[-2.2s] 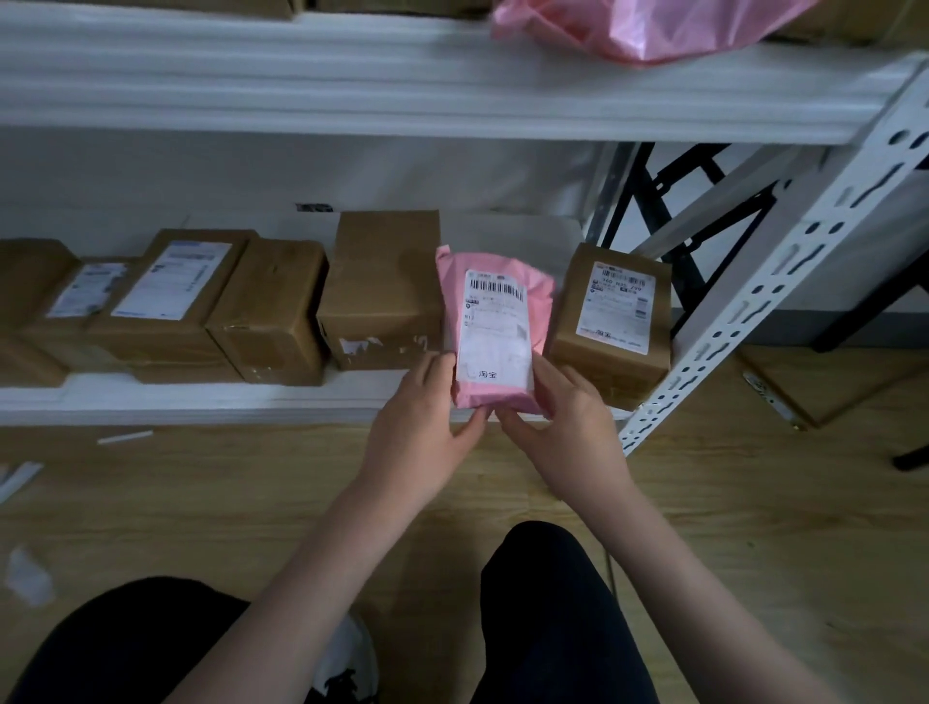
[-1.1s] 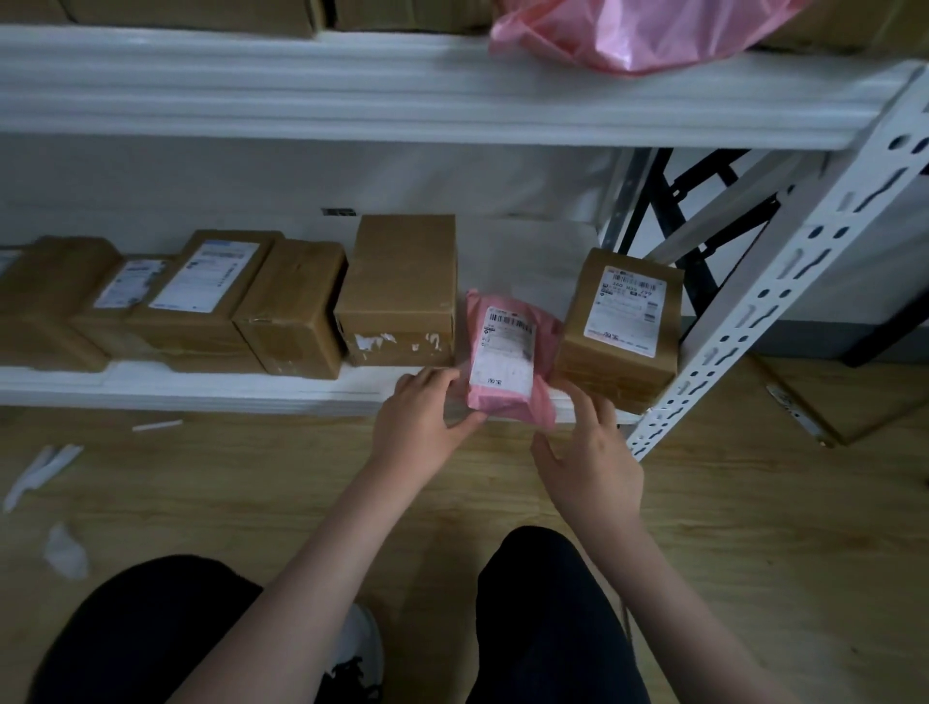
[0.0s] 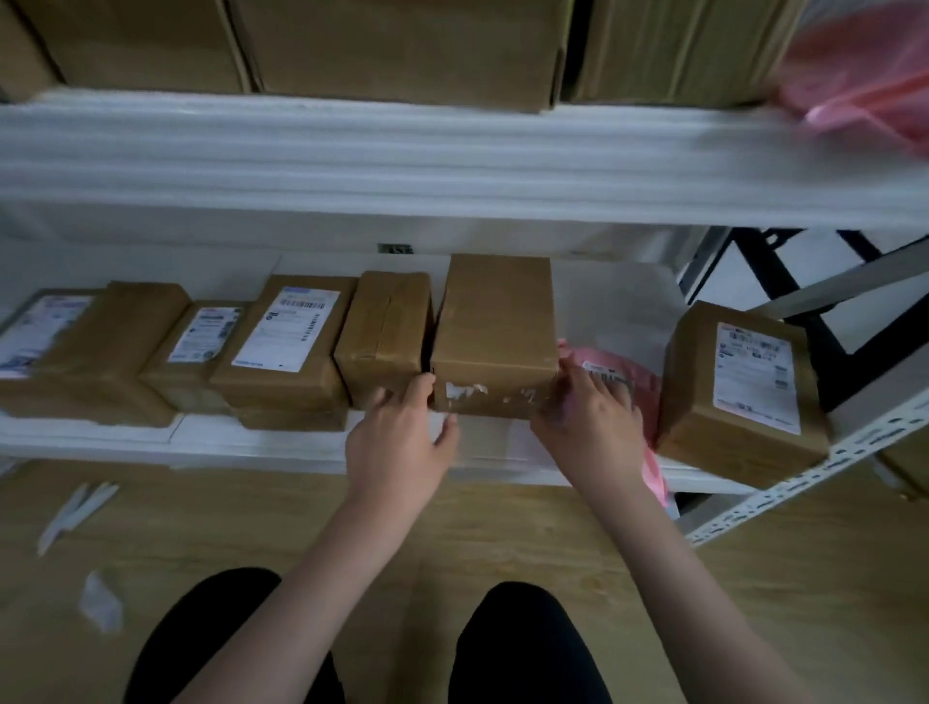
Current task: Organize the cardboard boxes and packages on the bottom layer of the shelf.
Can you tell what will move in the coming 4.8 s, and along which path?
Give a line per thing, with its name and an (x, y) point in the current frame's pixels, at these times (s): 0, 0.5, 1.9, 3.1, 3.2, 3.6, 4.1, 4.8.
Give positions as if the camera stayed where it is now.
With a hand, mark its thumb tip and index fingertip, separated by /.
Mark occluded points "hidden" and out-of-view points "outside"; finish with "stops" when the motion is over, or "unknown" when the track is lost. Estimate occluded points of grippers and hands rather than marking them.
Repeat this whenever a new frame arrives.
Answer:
large box with yellow-cornered label: (496, 334) (496, 331) (488, 413) (467, 400) (473, 401) (511, 420) (499, 410) (493, 362)
left hand: (452, 415)/(429, 379) (455, 433)/(429, 390) (430, 502)/(419, 431) (430, 483)/(416, 405) (426, 483)/(411, 411) (455, 501)/(435, 468) (469, 494)/(444, 408) (453, 485)/(409, 391)
right hand: (541, 411)/(569, 358) (540, 414)/(554, 400) (526, 533)/(530, 514) (483, 523)/(493, 500) (506, 517)/(515, 496) (558, 505)/(581, 461) (526, 493)/(563, 434) (534, 490)/(579, 409)

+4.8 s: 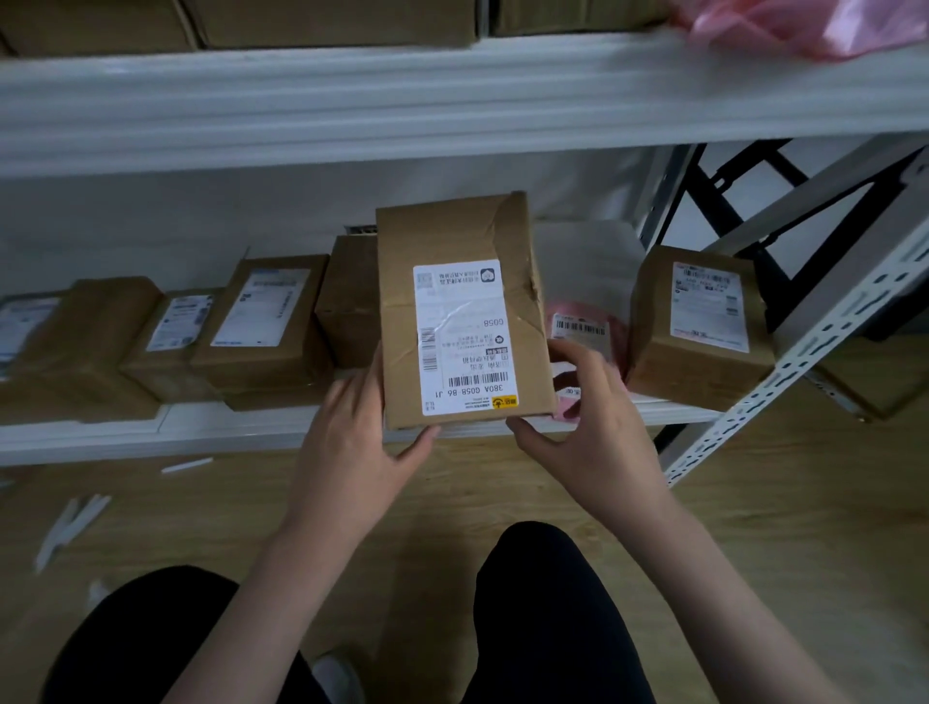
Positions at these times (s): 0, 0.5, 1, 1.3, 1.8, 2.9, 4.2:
large box with yellow-cornered label: (462, 311) (467, 348) (481, 324) stops
box with handwritten expired label: (350, 298) (350, 298) (350, 298) (350, 298) (350, 298) (346, 308) (345, 387)
left hand: (436, 432)/(386, 349) (434, 433)/(403, 371) (453, 404)/(427, 384) (395, 413)/(367, 379) (352, 400)/(319, 372) (345, 387)/(304, 314) (327, 470)/(317, 427)
right hand: (512, 425)/(546, 347) (503, 431)/(532, 362) (517, 491)/(540, 422) (452, 484)/(458, 425) (380, 446)/(400, 382) (340, 408)/(398, 337) (386, 474)/(411, 433)

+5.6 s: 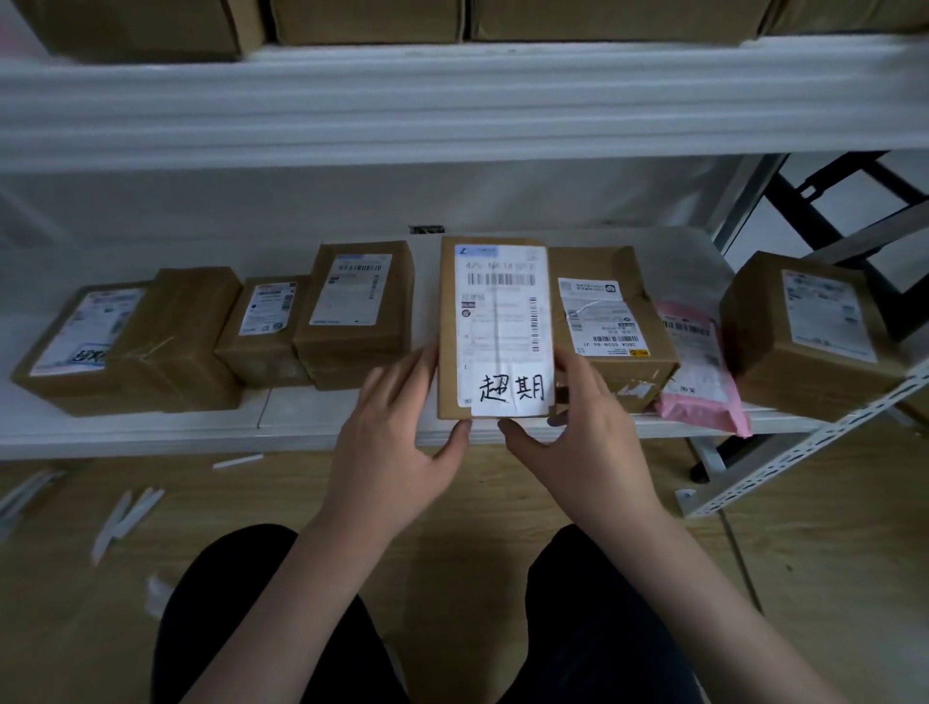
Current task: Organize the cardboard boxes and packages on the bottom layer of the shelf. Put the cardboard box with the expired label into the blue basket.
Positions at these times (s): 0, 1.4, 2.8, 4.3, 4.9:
box with handwritten expired label: (495, 328) hidden hidden hidden outside
left hand: (468, 424)/(437, 344) outside unknown

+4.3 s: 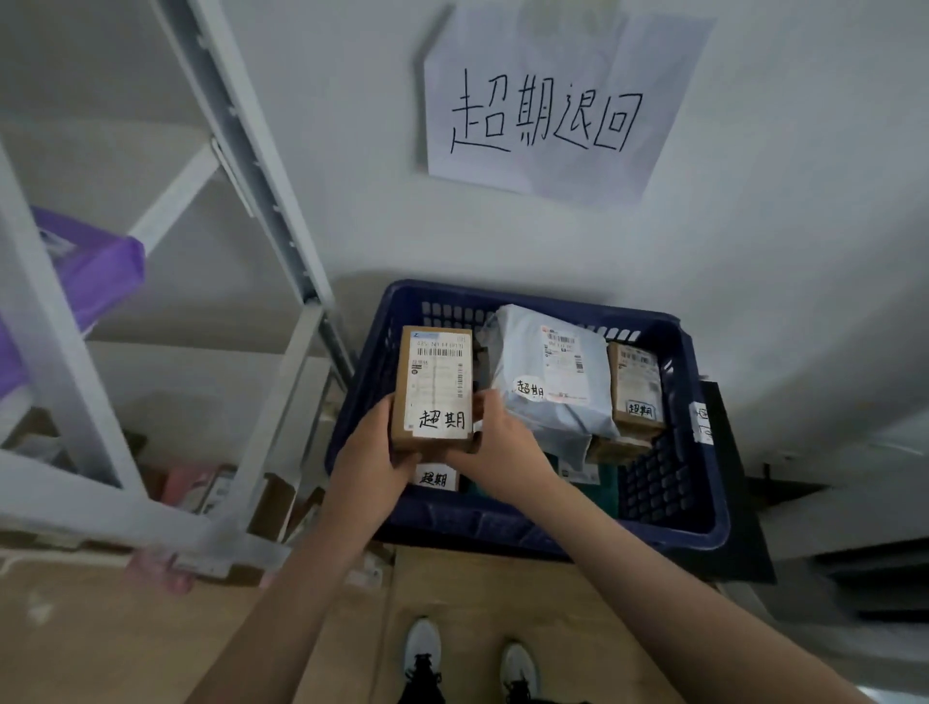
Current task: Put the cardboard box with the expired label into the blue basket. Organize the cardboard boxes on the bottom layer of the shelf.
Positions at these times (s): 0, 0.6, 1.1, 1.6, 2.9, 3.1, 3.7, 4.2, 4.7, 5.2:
box with handwritten expired label: (434, 386) (446, 359) (462, 354) (458, 371) hidden hidden hidden hidden hidden hidden
medium box with blue-topped label: hidden hidden hidden hidden (59, 531) (59, 531) (59, 531) (59, 531) (59, 531) (77, 509)
left hand: (424, 449)/(413, 395) (431, 409)/(426, 371) (447, 418)/(436, 372) (398, 488)/(385, 449) outside outside outside outside outside (55, 542)/(50, 507)
right hand: (440, 449)/(468, 407) (452, 416)/(471, 392) (481, 398)/(497, 378) (476, 481)/(479, 449) outside outside outside outside outside (71, 544)/(108, 508)

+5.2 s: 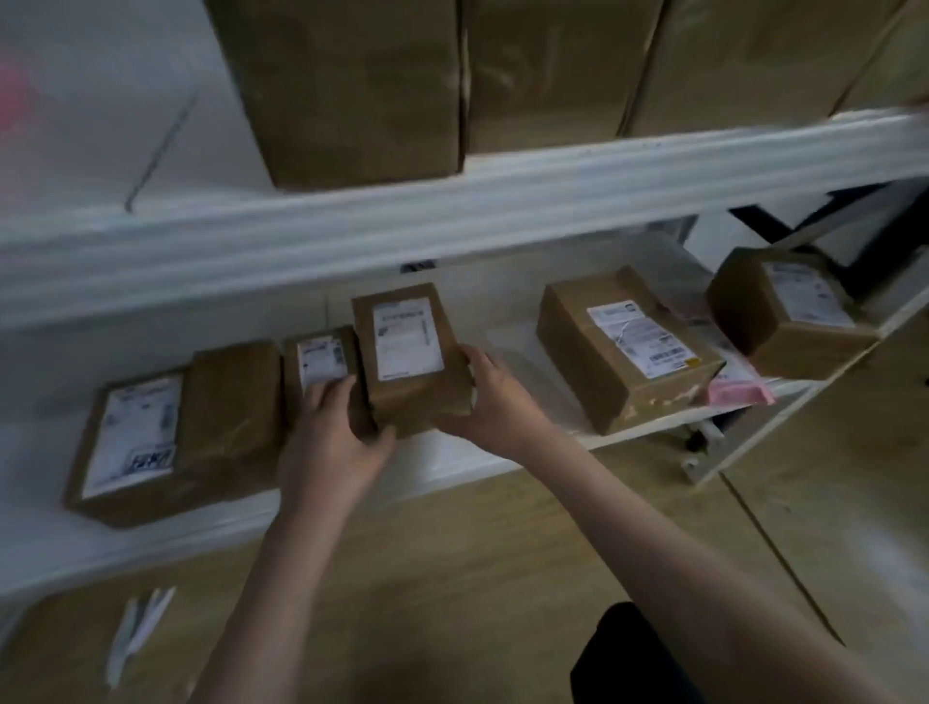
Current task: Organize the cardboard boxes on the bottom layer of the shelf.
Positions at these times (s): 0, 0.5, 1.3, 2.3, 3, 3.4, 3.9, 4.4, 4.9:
medium box with blue-topped label: (411, 357) (428, 406) (419, 351) (433, 410) (515, 376) (526, 372) stops
small box with white label: (324, 375) (324, 375) (324, 375) (324, 375) (324, 375) (324, 375) (324, 375) (324, 375) (310, 388)
left hand: (398, 423)/(350, 372) (419, 483)/(386, 434) (421, 465)/(358, 400) (429, 489)/(384, 431) (507, 443)/(471, 393) (432, 464)/(398, 427) (326, 472)/(302, 436) (332, 468)/(281, 427) (319, 439)/(284, 400)
right hand: (431, 418)/(459, 346) (461, 469)/(481, 397) (457, 458)/(495, 370) (463, 478)/(484, 403) (553, 447)/(583, 379) (479, 470)/(490, 416) (336, 447)/(368, 373) (350, 445)/(376, 375) (341, 454)/(362, 399)

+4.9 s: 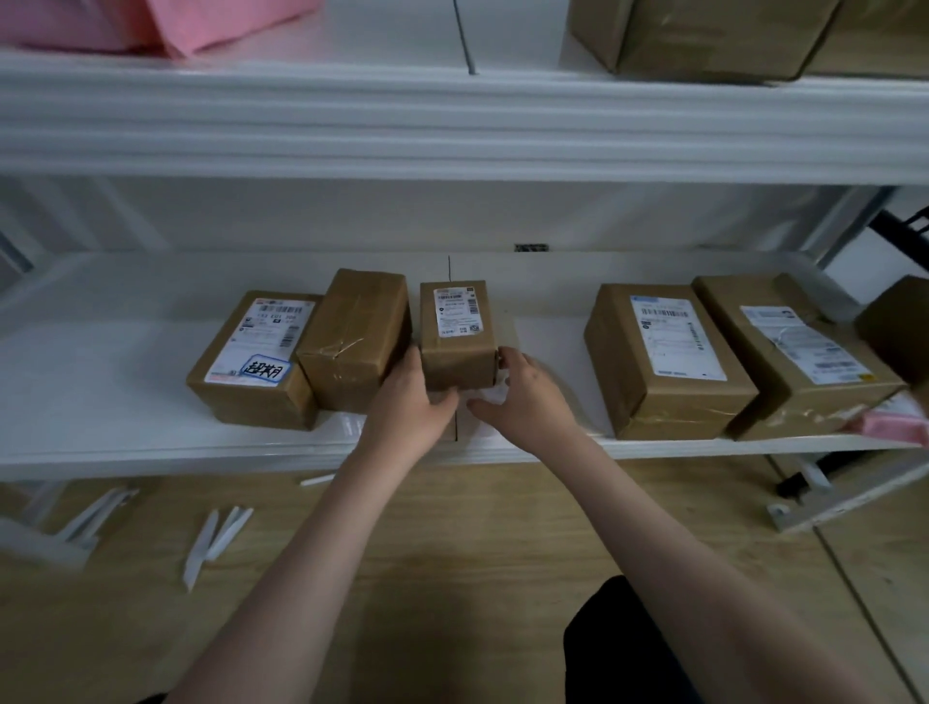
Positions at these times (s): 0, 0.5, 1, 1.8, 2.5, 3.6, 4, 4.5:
small box with white label: (457, 332) (473, 383) (500, 281) (496, 330) (495, 373) (564, 367) stops
plain taped cardboard box: (356, 338) (356, 338) (356, 338) (356, 338) (356, 338) (356, 338) (374, 338) (411, 350)
left hand: (456, 383)/(425, 341) (455, 438)/(438, 395) (470, 368)/(445, 317) (472, 401)/(455, 359) (477, 427)/(463, 385) (344, 400)/(333, 371) (309, 340)/(298, 313) (367, 382)/(362, 343)
right hand: (471, 402)/(494, 356) (490, 437)/(511, 383) (517, 365)/(554, 293) (515, 399)/(545, 336) (515, 420)/(534, 370) (408, 442)/(428, 378) (333, 388)/(397, 327) (401, 395)/(437, 345)

